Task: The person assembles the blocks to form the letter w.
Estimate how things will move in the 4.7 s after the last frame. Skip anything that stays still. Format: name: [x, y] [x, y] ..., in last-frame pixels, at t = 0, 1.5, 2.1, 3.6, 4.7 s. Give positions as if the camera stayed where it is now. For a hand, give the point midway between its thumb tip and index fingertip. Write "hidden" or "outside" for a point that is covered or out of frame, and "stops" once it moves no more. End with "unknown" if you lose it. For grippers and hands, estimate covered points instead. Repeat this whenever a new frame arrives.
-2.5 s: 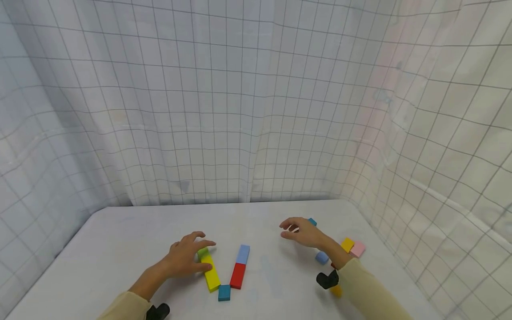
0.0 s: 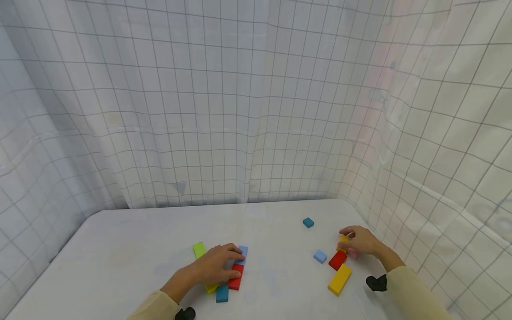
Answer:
small light blue square block: [320, 256] [306, 244] [288, 242] [256, 242] [250, 242]
right hand: [329, 240] [295, 247] [277, 244] [245, 243] [241, 244]

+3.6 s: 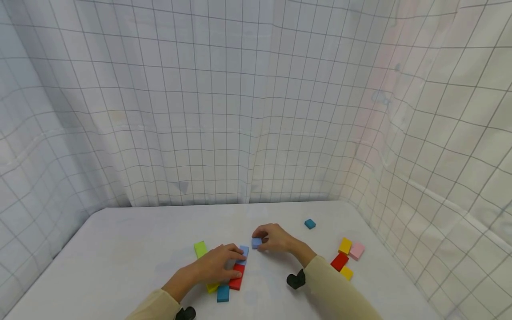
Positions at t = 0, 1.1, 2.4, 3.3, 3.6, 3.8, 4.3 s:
right hand: [246, 243] [242, 244] [246, 243] [275, 236] [287, 234] [296, 234] [319, 235]

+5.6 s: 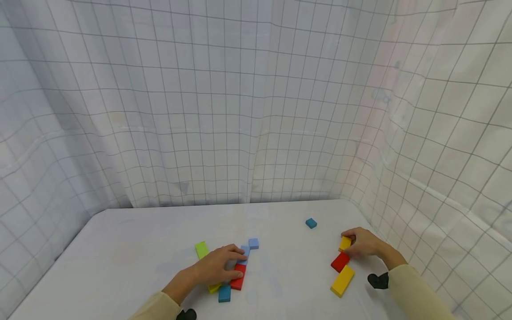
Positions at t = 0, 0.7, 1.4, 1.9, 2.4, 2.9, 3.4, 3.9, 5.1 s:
golden yellow rectangular block: [345, 244] [328, 237] [307, 239] [292, 245] [279, 251] [270, 255] stops
right hand: [333, 243] [317, 238] [296, 240] [280, 245] [268, 251] [260, 255] [258, 256] [260, 254] [260, 252]

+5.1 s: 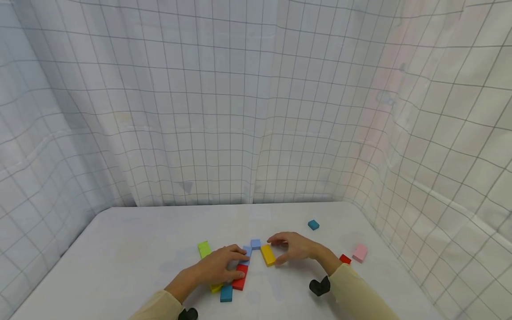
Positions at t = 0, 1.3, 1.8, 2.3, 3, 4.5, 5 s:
red rectangular block: [345, 260] [345, 260] [345, 260] [340, 264] [337, 261] [296, 262] [286, 273]
right hand: [262, 252] [309, 250] [322, 256] [329, 261] [326, 261] [285, 262] [275, 273]

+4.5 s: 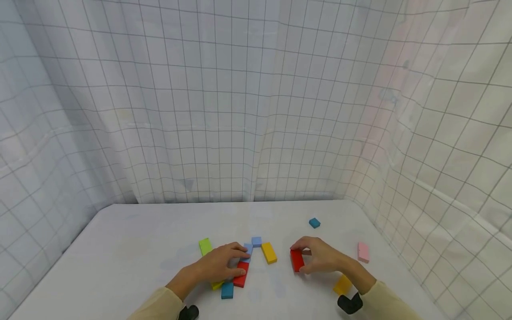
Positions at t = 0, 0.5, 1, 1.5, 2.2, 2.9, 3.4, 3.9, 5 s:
red rectangular block: [297, 260] [287, 270] [279, 278] [278, 277] [278, 273] stops
right hand: [286, 260] [276, 271] [267, 278] [270, 277] [270, 273] [270, 272] [271, 271] [285, 250] [307, 220]

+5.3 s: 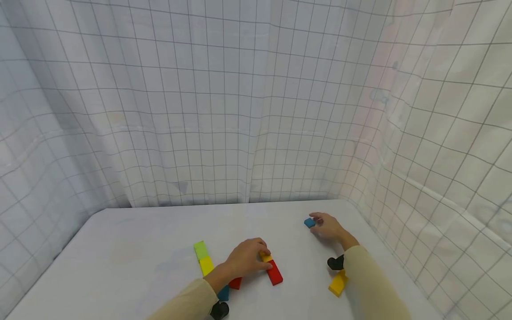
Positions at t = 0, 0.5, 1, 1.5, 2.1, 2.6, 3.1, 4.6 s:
small teal square block: [310, 222] [308, 223] [305, 226] [301, 232] [293, 244] [290, 258] [291, 278] [288, 286]
right hand: [302, 223] [302, 225] [298, 227] [294, 233] [286, 246] [282, 260] [284, 279] [281, 287]

